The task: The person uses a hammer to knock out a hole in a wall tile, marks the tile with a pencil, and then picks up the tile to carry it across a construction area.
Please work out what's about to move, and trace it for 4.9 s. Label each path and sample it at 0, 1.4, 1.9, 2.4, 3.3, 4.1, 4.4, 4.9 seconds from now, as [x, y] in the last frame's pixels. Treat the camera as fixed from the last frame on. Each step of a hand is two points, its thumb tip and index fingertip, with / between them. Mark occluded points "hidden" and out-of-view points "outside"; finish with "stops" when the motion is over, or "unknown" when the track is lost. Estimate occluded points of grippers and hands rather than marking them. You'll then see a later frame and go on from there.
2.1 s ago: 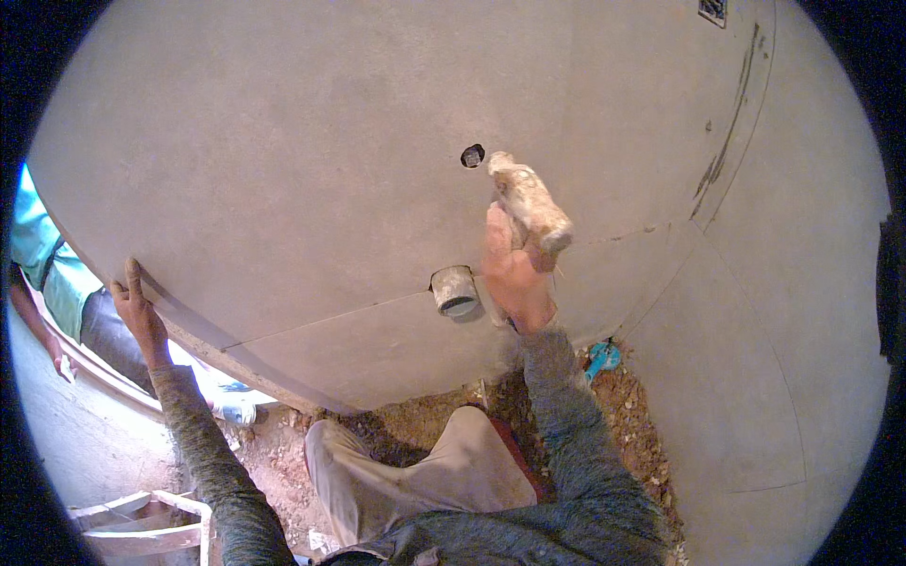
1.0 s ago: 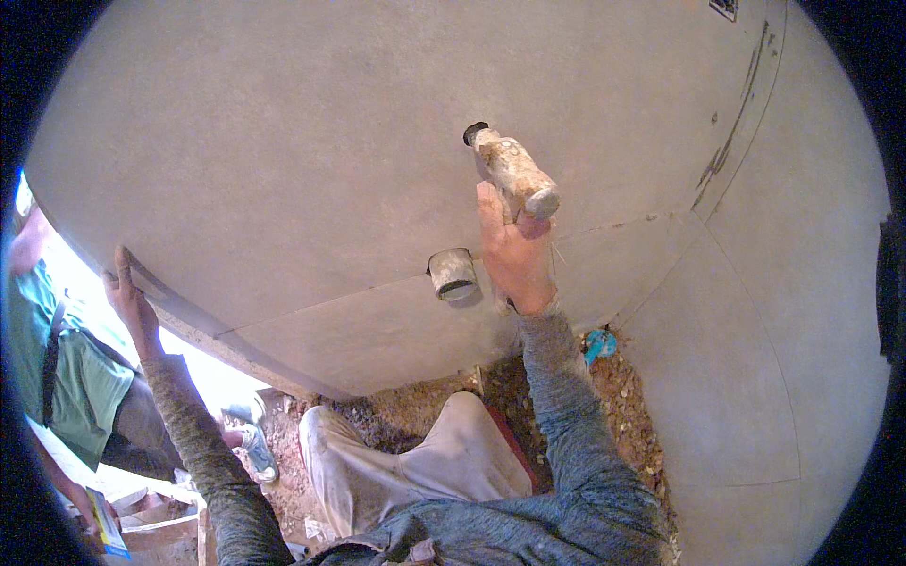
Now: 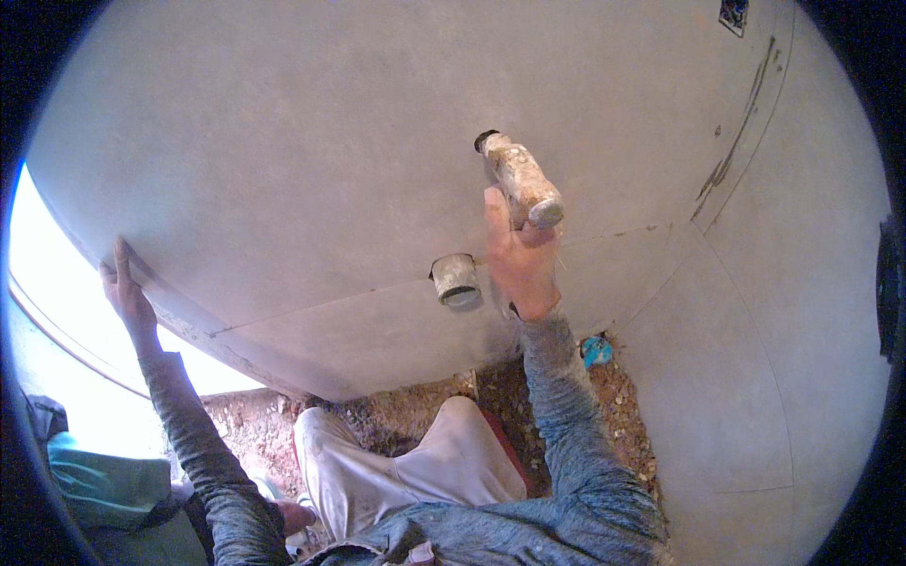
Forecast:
hammer with wooden handle: [521, 183] [553, 202] [519, 188] [542, 203] [521, 185] [535, 199] [534, 200] [517, 181]

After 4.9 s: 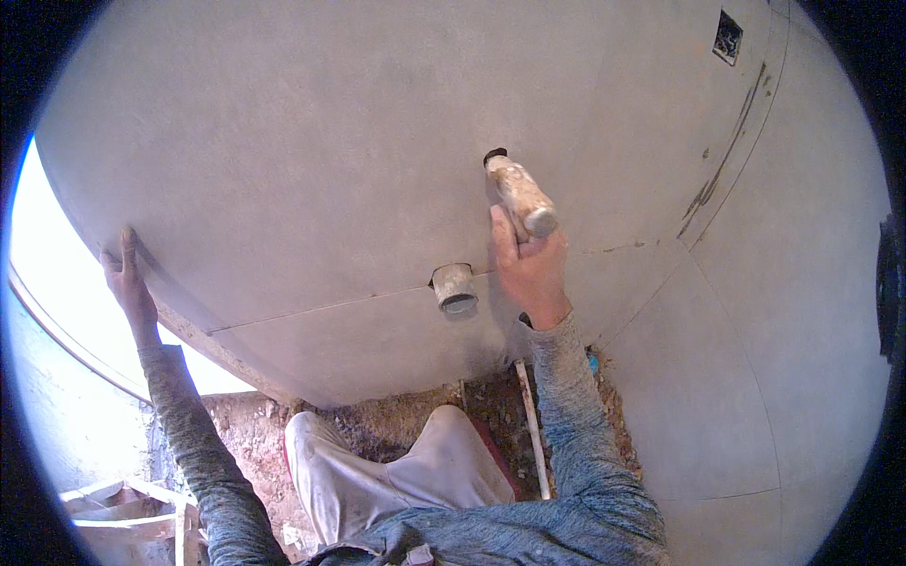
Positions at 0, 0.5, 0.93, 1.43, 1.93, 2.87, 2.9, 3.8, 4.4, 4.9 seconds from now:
hammer with wooden handle: [521, 198] [531, 206] [518, 194] [530, 205] [546, 212] [522, 198] [525, 199] [527, 200] [541, 205] [544, 201]
right hand: [496, 222]/[509, 206] [503, 221]/[510, 209] [498, 221]/[512, 211] [502, 225]/[515, 211] [513, 228]/[519, 217] [503, 221]/[513, 209] [503, 221]/[512, 209] [505, 220]/[517, 210] [514, 224]/[521, 216] [513, 234]/[525, 216]

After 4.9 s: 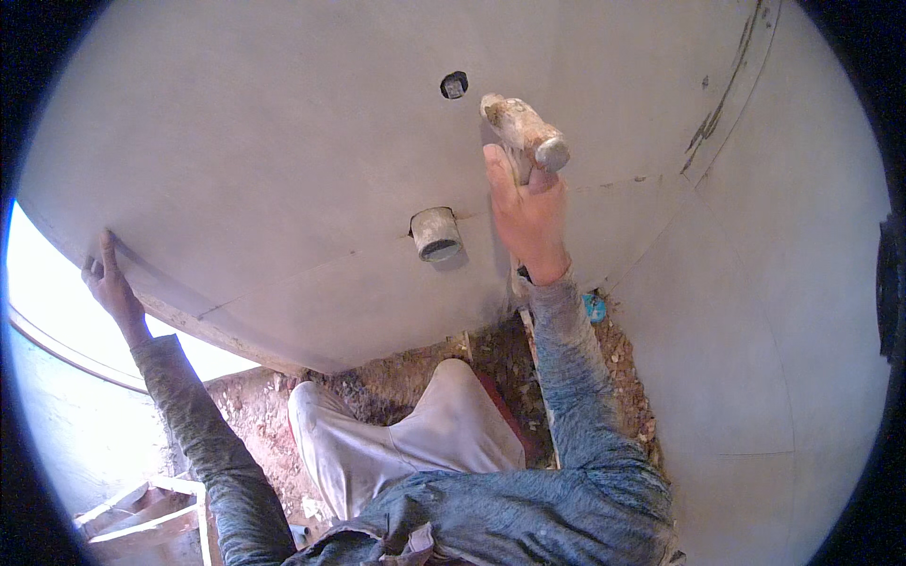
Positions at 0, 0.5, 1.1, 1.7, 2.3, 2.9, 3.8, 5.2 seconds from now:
hammer with wooden handle: [522, 133] [522, 141] [533, 311] [529, 408] [555, 288] [531, 138] [507, 129] [503, 127]
left hand: [108, 232]/[92, 251] [100, 238]/[96, 242] [90, 248]/[92, 233] [90, 245]/[90, 228] [95, 244]/[92, 242] [107, 237]/[94, 253] stops
right hand: [490, 171]/[502, 151] [491, 173]/[494, 151] [518, 322]/[525, 320] [526, 423]/[538, 419] [541, 310]/[541, 294] [505, 163]/[513, 140] [486, 155]/[494, 136] [480, 150]/[486, 130]

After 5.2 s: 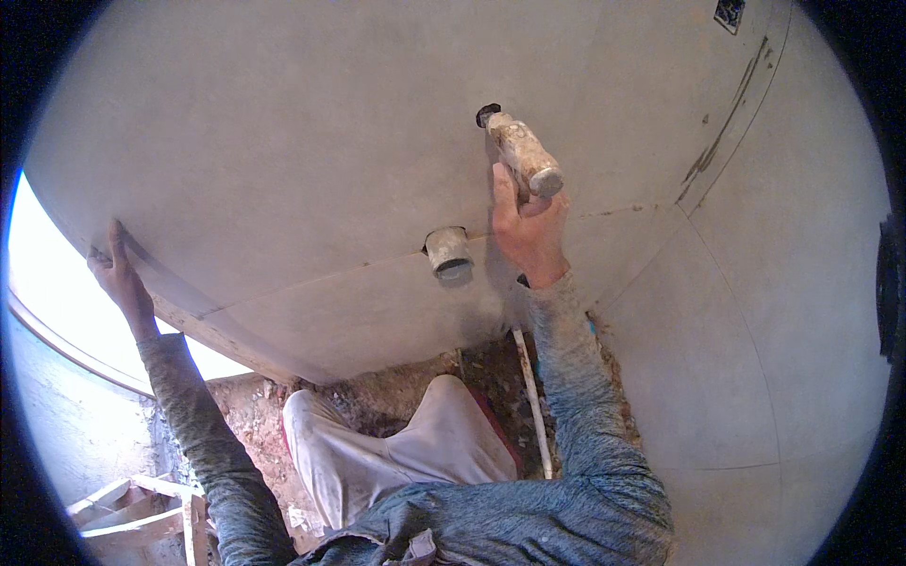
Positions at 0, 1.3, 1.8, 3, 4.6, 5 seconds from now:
hammer with wooden handle: [522, 156] [525, 159] [537, 171] [518, 158] [533, 163] [534, 163]

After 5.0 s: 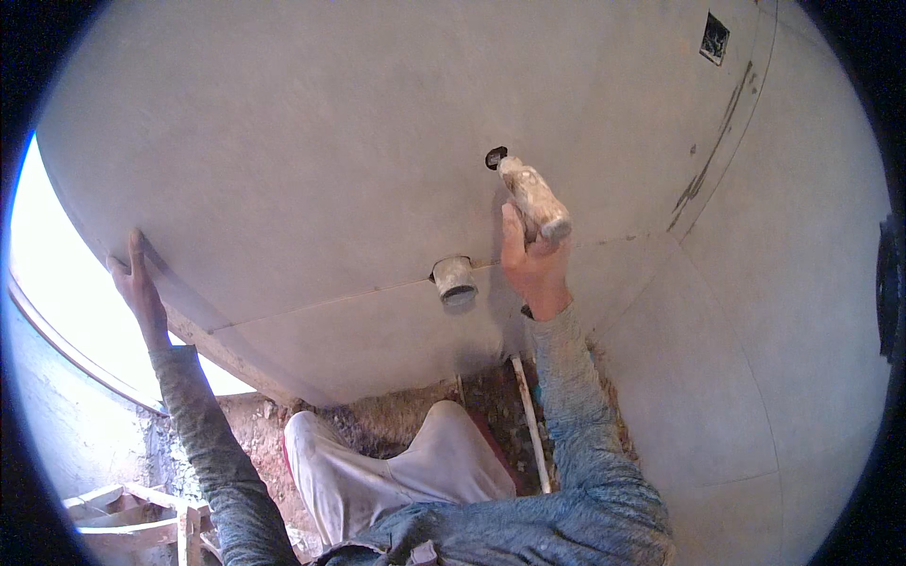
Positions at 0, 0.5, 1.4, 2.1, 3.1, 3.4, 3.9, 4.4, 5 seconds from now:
hammer with wooden handle: [534, 198] [517, 185] [546, 202] [559, 200] [535, 194] [523, 190] [551, 197] [528, 195] [527, 194]
right hand: [505, 211]/[509, 197] [498, 208]/[502, 198] [511, 207]/[517, 190] [520, 217]/[531, 201] [506, 206]/[513, 189] [502, 200]/[506, 186] [511, 208]/[521, 192] [502, 205]/[512, 187] [500, 217]/[508, 203]

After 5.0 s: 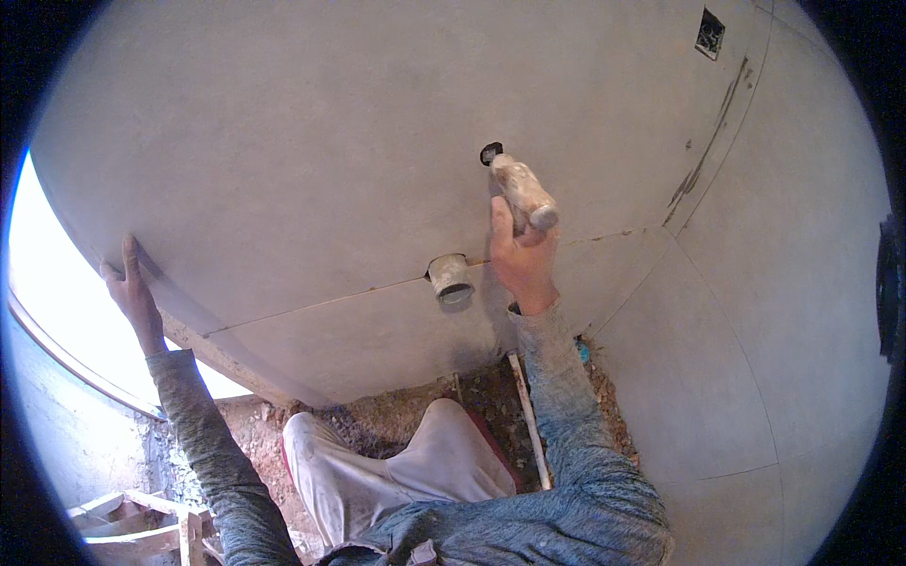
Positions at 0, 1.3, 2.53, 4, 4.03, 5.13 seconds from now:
hammer with wooden handle: [522, 192] [531, 197] [534, 195] [590, 150] [589, 150] [586, 162]
left hand: [127, 238]/[114, 247] [127, 239]/[115, 247] [127, 240]/[117, 245] [137, 227]/[110, 243] [136, 228]/[108, 244] [152, 214]/[118, 230]
right hand: [496, 216]/[503, 202] [497, 213]/[508, 195] [495, 205]/[510, 183] [537, 169]/[539, 157] [539, 167]/[538, 154] [544, 169]/[551, 169]

